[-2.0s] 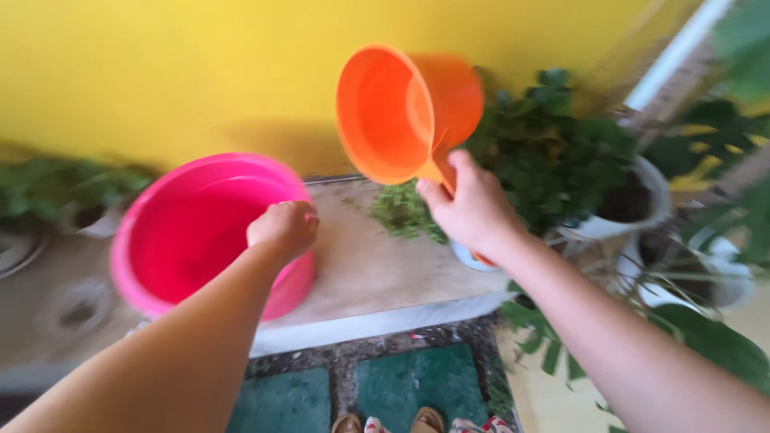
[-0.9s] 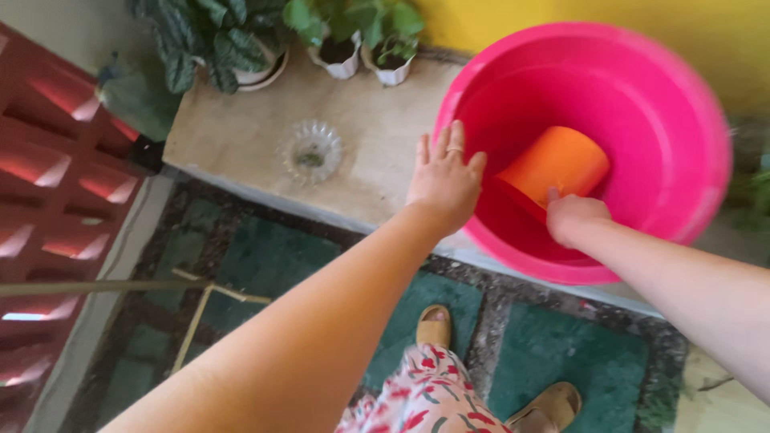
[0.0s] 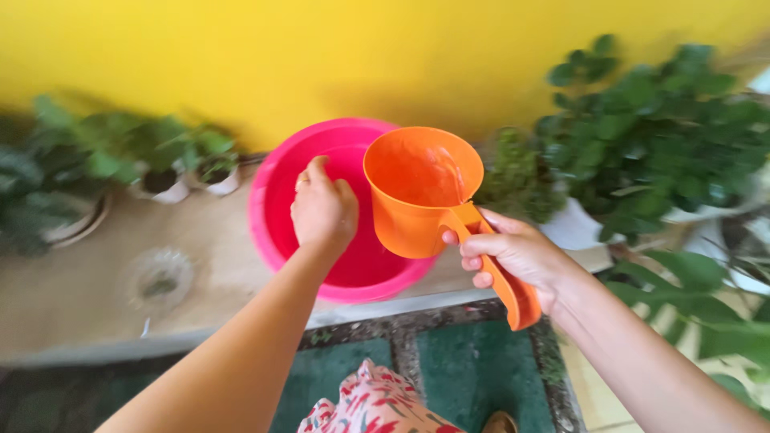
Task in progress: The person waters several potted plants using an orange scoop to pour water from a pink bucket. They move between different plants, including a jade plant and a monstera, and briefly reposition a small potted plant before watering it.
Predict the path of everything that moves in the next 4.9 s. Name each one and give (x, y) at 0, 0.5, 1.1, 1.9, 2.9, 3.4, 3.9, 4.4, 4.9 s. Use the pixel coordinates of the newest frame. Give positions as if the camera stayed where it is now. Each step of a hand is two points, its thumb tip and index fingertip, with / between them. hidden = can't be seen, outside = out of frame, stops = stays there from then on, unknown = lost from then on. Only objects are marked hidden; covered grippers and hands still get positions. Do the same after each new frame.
orange plastic water scoop: (423, 192) outside outside outside outside outside outside (733, 232) (679, 224)
left hand: (338, 184)/(320, 161) (511, 118)/(493, 106) (729, 162)/(712, 156) outside outside outside (685, 256)/(662, 258) (625, 215)/(617, 215) (598, 212)/(596, 209)
right hand: (465, 247)/(450, 223) outside outside outside outside outside outside (755, 228)/(745, 230) (691, 231)/(690, 235)

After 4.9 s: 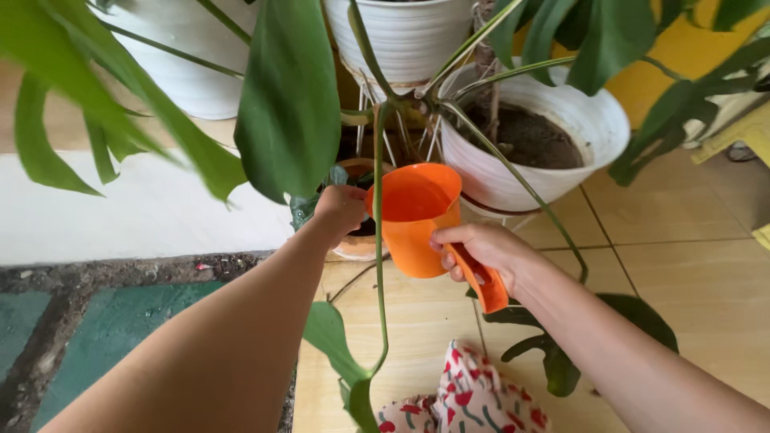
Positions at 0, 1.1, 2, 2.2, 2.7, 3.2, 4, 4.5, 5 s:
orange plastic water scoop: (417, 219) (424, 236) (449, 236) (435, 221) (428, 211) (431, 207) (415, 205) stops
small terracotta pot with dark-leaved plant: (357, 223) (357, 223) (360, 212) (349, 218) (351, 243) (365, 286) stops
left hand: (365, 204)/(369, 200) (406, 176)/(405, 182) (356, 266)/(355, 251) (356, 267)/(352, 262) (342, 300)/(343, 296) (376, 246)/(379, 244) (369, 221)/(371, 216) (364, 209)/(365, 217) (359, 222)/(364, 230)
right hand: (436, 235)/(437, 243) (425, 235)/(431, 243) (473, 278)/(468, 280) (465, 265)/(459, 268) (451, 255)/(450, 250) (453, 252)/(454, 247) (435, 258)/(438, 253) stops

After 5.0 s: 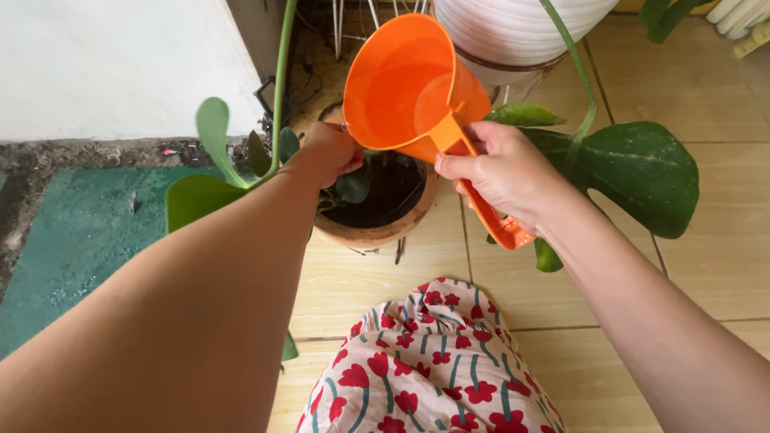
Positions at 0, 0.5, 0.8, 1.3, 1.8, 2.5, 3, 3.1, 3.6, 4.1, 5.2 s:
orange plastic water scoop: (413, 93) (409, 92) (407, 91) (420, 104) (423, 108) (404, 98) (403, 96) (400, 96) (406, 92) (412, 101) (423, 66)
left hand: (352, 134)/(358, 143) (372, 159)/(367, 156) (361, 138)/(357, 147) (337, 184)/(302, 177) (335, 143)/(334, 154) (334, 148)/(335, 137) (349, 147)/(333, 144) (344, 153)/(330, 147) (339, 111)/(317, 137) (368, 153)/(352, 168) (360, 132)/(356, 132)
right hand: (440, 165)/(442, 158) (435, 168)/(435, 159) (435, 167)/(435, 157) (447, 151)/(447, 155) (446, 160)/(447, 160) (436, 160)/(434, 159) (437, 158)/(436, 156) (437, 157)/(437, 156) (441, 149)/(443, 153) (445, 151)/(444, 154) (449, 130)/(447, 127)

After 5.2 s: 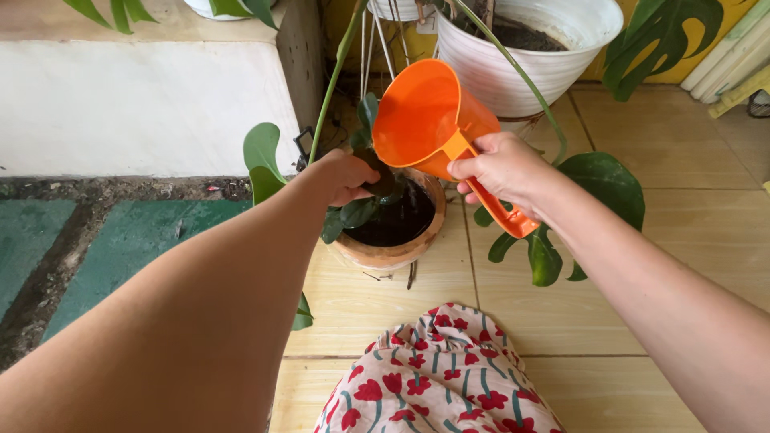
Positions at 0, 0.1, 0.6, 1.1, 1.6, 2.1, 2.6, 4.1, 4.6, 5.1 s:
orange plastic water scoop: (431, 118) (432, 117) (430, 111) (435, 121) (447, 139) (454, 155) (449, 141) outside outside outside
left hand: (377, 172)/(373, 172) (377, 165)/(372, 173) (370, 163)/(373, 168) (339, 137)/(345, 156) (415, 225)/(407, 210) (361, 260)/(367, 247) (368, 244)/(374, 228) (593, 29)/(592, 41) (536, 48)/(527, 48) (531, 44)/(524, 47)
right hand: (451, 168)/(450, 167) (451, 166)/(450, 165) (451, 158)/(451, 158) (450, 165)/(450, 166) (466, 152)/(461, 161) (477, 176)/(474, 185) (471, 171)/(468, 181) outside outside outside/(718, 3)

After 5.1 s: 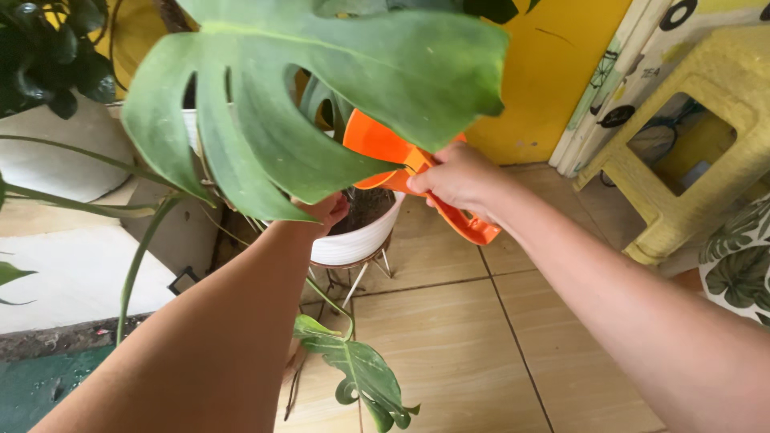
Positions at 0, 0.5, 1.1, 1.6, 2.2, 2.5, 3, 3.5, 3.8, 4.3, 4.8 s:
orange plastic water scoop: (387, 156) (392, 136) (402, 151) (389, 130) (325, 61) (287, 41) (292, 24) outside (293, 1) (307, 5) (267, 29)
left hand: (336, 183)/(331, 186) (353, 177)/(350, 173) (327, 182)/(326, 183) (318, 267)/(317, 273) (239, 164)/(243, 168) (282, 152)/(287, 154) (305, 145)/(308, 144) (304, 164)/(304, 167) (304, 157)/(309, 160) (256, 82)/(290, 99) (188, 68)/(195, 24)
right hand: (409, 183)/(409, 181) (419, 157)/(420, 167) (440, 130)/(434, 141) (432, 154)/(436, 170) (384, 130)/(388, 139) (334, 137)/(338, 132) (338, 138)/(346, 124) (319, 115)/(331, 101) (329, 127)/(343, 109) (336, 132)/(351, 110) (358, 143)/(350, 132)

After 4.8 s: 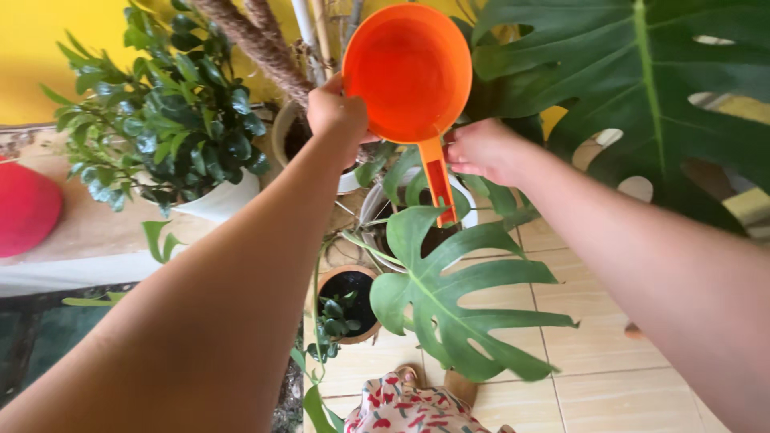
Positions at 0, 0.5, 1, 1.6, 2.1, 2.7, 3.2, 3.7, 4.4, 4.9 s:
orange plastic water scoop: (407, 77) (412, 86) (421, 77) (392, 76) (397, 74) (391, 68) (390, 69) (389, 79) (419, 69) (425, 18)
left hand: (355, 103)/(357, 70) (354, 107)/(349, 64) (358, 94)/(349, 46) (373, 116)/(383, 112) (386, 148)/(389, 147) (369, 134)/(375, 139) (368, 148)/(375, 151) (375, 149)/(375, 147) (365, 136)/(374, 136) (366, 103)/(370, 102)
right hand: (450, 153)/(444, 144) (448, 144)/(440, 135) (430, 149)/(428, 140) (437, 121)/(446, 102) (439, 121)/(447, 111) (433, 121)/(451, 102) (432, 120)/(449, 99) (426, 132)/(439, 119) (448, 134)/(449, 119) (446, 86)/(468, 52)

